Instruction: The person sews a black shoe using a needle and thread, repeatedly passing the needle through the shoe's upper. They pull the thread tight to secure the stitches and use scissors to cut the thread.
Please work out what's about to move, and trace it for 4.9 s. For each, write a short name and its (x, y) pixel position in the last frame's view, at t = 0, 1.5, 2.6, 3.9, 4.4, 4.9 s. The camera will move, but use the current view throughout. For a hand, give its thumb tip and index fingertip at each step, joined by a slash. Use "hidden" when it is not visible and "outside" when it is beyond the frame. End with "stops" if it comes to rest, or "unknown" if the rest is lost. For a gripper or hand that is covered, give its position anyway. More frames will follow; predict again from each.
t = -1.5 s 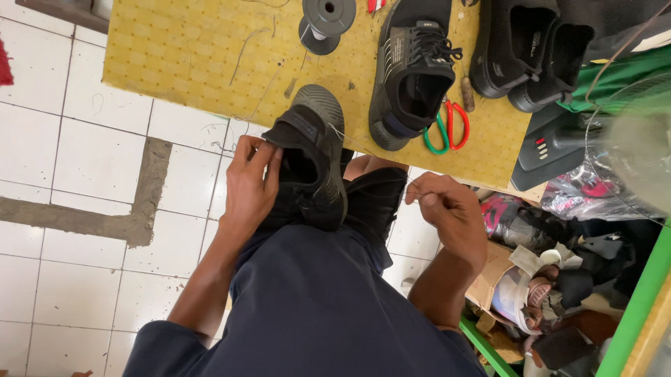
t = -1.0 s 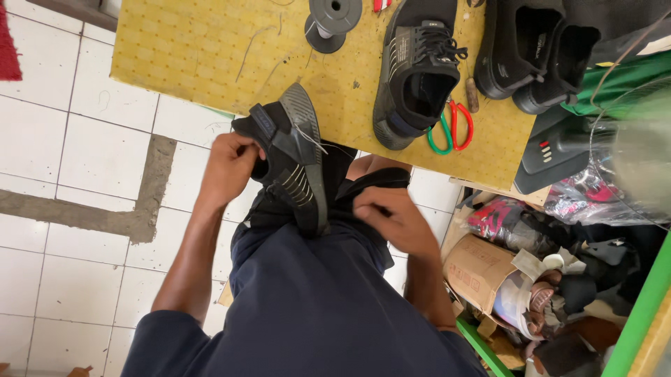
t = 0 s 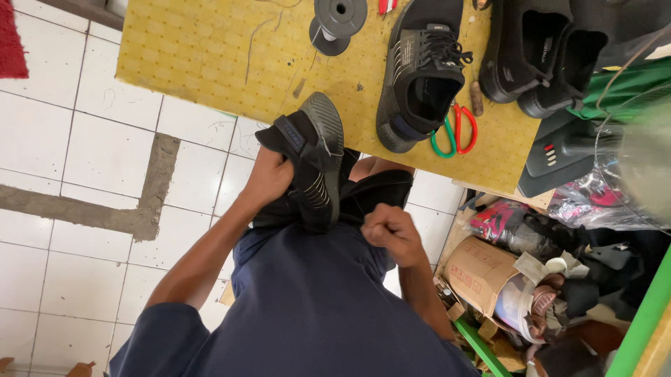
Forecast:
wooden-handled sewing awl: hidden (488, 284) (550, 219) (574, 238) (580, 242) hidden
thin stitching thread: (331, 153) (427, 212) (446, 162) (460, 172) (460, 175) (336, 148)
left hand: (301, 140)/(311, 131) (303, 146)/(300, 150) (283, 154)/(282, 162) (278, 156)/(272, 164) (280, 154)/(279, 162) (309, 151)/(312, 139)
right hand: (370, 227)/(365, 235) (495, 266)/(484, 271) (620, 180)/(604, 194) (655, 204)/(638, 211) (659, 214)/(645, 219) (439, 204)/(435, 196)

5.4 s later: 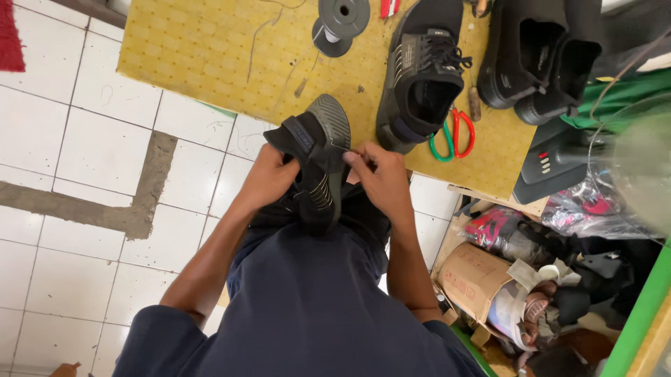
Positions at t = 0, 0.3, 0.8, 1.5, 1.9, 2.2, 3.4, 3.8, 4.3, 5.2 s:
black sneaker with grey sole: (318, 159) (320, 158) (323, 158) (328, 156) (329, 156) (331, 157) (339, 153) (336, 158) (336, 161) (339, 156)
wooden-handled sewing awl: hidden hidden (409, 145) (387, 155) (373, 161) (373, 170) hidden (373, 174) (376, 175) (369, 172)
thin stitching thread: (342, 149) (352, 156) (366, 151) (350, 149) (353, 148) (352, 148) hidden (366, 149) (360, 155) (360, 161)
left hand: (308, 148)/(317, 136) (298, 157)/(299, 162) (294, 149)/(294, 158) (297, 149)/(298, 159) (300, 148)/(299, 160) (302, 151)/(304, 161) (301, 152)/(309, 156) (321, 157)/(330, 146) (316, 156)/(330, 144) (328, 153)/(334, 156)
right hand: (345, 154)/(348, 157) (364, 170)/(362, 181) (399, 147)/(399, 128) (359, 152)/(357, 161) (369, 148)/(360, 145) (359, 150)/(360, 150) (335, 166)/(354, 171) (338, 164)/(382, 143) (357, 178)/(373, 191) (336, 171)/(378, 186)

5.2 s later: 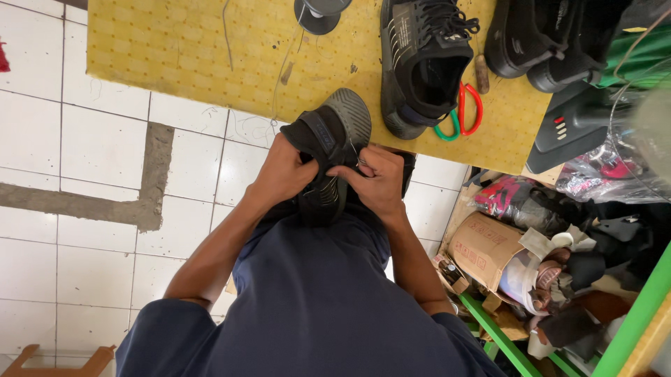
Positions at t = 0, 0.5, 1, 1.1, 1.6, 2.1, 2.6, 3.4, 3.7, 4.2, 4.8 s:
black sneaker with grey sole: (330, 151) (329, 149) (317, 152) (318, 156) (313, 161) (313, 161) (321, 183) (321, 176) (318, 177) (318, 183) (314, 187)
wooden-handled sewing awl: (364, 167) (363, 163) (436, 190) (473, 197) (532, 228) (541, 249) (569, 243) (535, 227) (487, 208) (369, 161) (362, 158)
thin stitching thread: (354, 152) (354, 149) (385, 147) (406, 155) (443, 172) (463, 187) (471, 185) (426, 177) (407, 166) (355, 138) (355, 138)
left hand: (319, 146)/(326, 149) (314, 147)/(324, 152) (293, 155)/(300, 170) (276, 154)/(283, 167) (249, 122)/(240, 161) (342, 150)/(354, 131) (358, 149)/(357, 146) (358, 131)/(355, 137) (354, 129)/(351, 138) (358, 123)/(359, 125) (357, 123)/(358, 127)
right hand: (328, 167)/(374, 180) (328, 164)/(372, 175) (432, 171)/(427, 158) (484, 169)/(477, 163) (582, 217)/(575, 214) (620, 252)/(623, 250) (655, 241)/(664, 236) (562, 203)/(565, 202) (517, 199)/(526, 187) (354, 144)/(349, 138) (351, 149)/(351, 153)

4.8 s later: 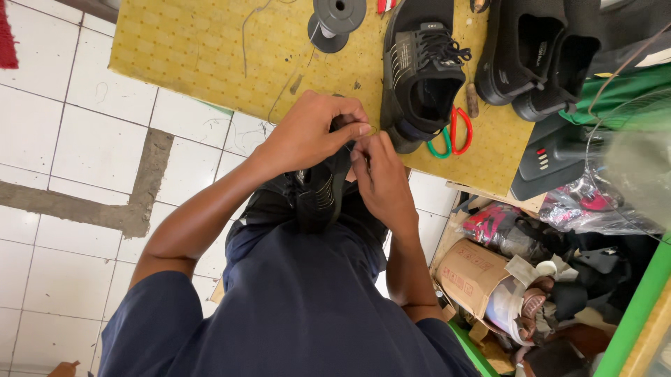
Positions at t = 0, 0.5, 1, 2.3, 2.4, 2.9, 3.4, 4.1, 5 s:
black sneaker with grey sole: (321, 180) (321, 184) (320, 184) (321, 182) (319, 182) (327, 183) (326, 187) (326, 179) (318, 160)
wooden-handled sewing awl: (366, 159) (368, 164) (369, 163) (372, 159) (390, 179) (422, 221) (415, 218) (414, 216) (523, 230)
thin stitching thread: (362, 138) (359, 145) (361, 144) (360, 148) (363, 155) (400, 179) (395, 178) (399, 178) (432, 183)
left hand: (366, 123)/(366, 127) (366, 124)/(366, 130) (365, 125)/(366, 130) (365, 124)/(367, 129) (363, 126)/(368, 131) (369, 143)/(364, 151) (347, 161)/(355, 149) (334, 143)/(332, 151) (327, 229)/(338, 238)
right hand: (357, 150)/(356, 153) (357, 151)/(356, 151) (357, 147)/(356, 147) (368, 154)/(373, 154) (377, 173)/(382, 171) (441, 183)/(436, 181) (437, 177)/(432, 174) (435, 174)/(431, 172) (571, 205)/(573, 207)

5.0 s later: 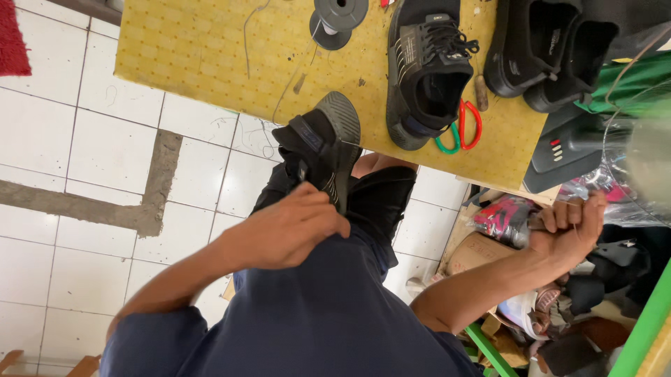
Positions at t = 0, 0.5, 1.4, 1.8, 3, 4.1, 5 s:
black sneaker with grey sole: (323, 152) (323, 152) (326, 149) (330, 148) (330, 142) (331, 139) (336, 149)
wooden-handled sewing awl: (537, 222) (444, 183) hidden hidden (364, 156) (357, 147) hidden
thin stitching thread: (440, 176) (376, 182) (365, 150) (373, 148) (351, 141) (286, 149) (289, 155)
left hand: (333, 225)/(344, 234) (376, 308)/(386, 325) (335, 158)/(323, 146) (337, 157)/(334, 148) (333, 156)/(332, 145) (334, 155)/(339, 153) (319, 157)/(328, 150)
right hand: (589, 195)/(591, 198) (430, 166)/(419, 161) (410, 232)/(415, 222) (414, 185)/(399, 174) (358, 147)/(350, 141) (355, 141)/(361, 148) (369, 150)/(371, 150)

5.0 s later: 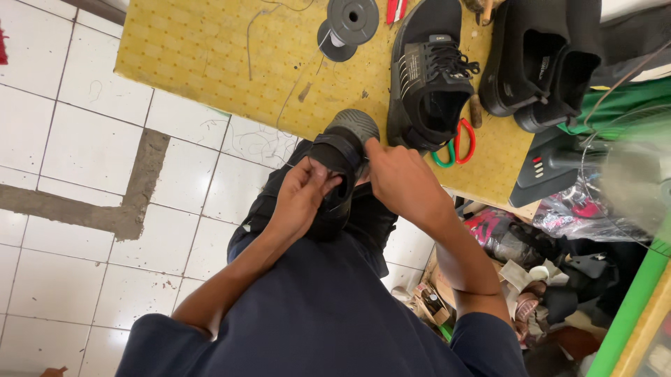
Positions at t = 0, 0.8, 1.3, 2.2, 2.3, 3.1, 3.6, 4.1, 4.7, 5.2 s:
black sneaker with grey sole: (341, 162) (343, 164) (346, 162) (347, 164) (350, 163) (354, 160) (355, 160) (351, 161) (345, 159) (343, 167)
wooden-handled sewing awl: hidden hidden hidden (384, 177) (389, 174) (399, 174) (393, 181) (403, 249) (403, 210) (391, 201)
thin stitching thread: (294, 165) (290, 152) (295, 152) (392, 178) (391, 173) (393, 165) (385, 163) (377, 175) (375, 165) (377, 170)
left hand: (323, 169)/(332, 163) (340, 161)/(337, 178) (345, 162)/(339, 187) (339, 173)/(346, 171) (345, 173)/(347, 176) (346, 174)/(346, 184) (345, 176)/(345, 188) (342, 167)/(347, 183) (317, 158)/(330, 148) (339, 175)/(347, 167)
right hand: (375, 164)/(377, 165) (377, 166)/(379, 166) (383, 163)/(380, 167) (395, 176)/(386, 186) (400, 173)/(389, 180) (395, 173)/(393, 166) (386, 166)/(388, 159) (387, 256)/(389, 252) (395, 197)/(393, 183) (379, 189)/(371, 195)

